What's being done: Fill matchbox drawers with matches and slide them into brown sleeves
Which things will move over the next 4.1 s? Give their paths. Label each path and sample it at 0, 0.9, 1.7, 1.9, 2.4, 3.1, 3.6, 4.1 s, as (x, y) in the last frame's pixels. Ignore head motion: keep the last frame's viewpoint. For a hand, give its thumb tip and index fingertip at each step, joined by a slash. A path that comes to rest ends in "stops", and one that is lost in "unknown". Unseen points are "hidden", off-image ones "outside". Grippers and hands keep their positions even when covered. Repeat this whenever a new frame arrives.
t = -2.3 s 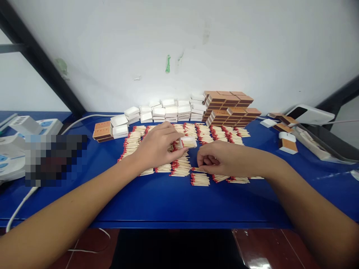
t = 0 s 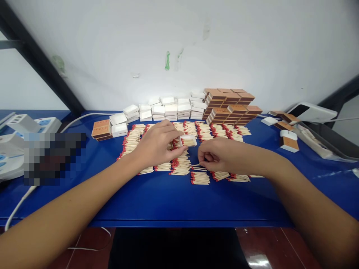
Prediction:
red-tipped match: (197, 166) (197, 166) (191, 144) (190, 142) hidden hidden hidden hidden
red-tipped match: hidden hidden hidden hidden hidden (197, 168) (196, 159) (190, 145)
right hand: (208, 165)/(210, 168) (206, 167)/(207, 170) (196, 143)/(200, 146) (195, 144)/(199, 147) (202, 169)/(202, 172) (205, 168)/(206, 171) (201, 158)/(204, 162) (195, 145)/(198, 148)

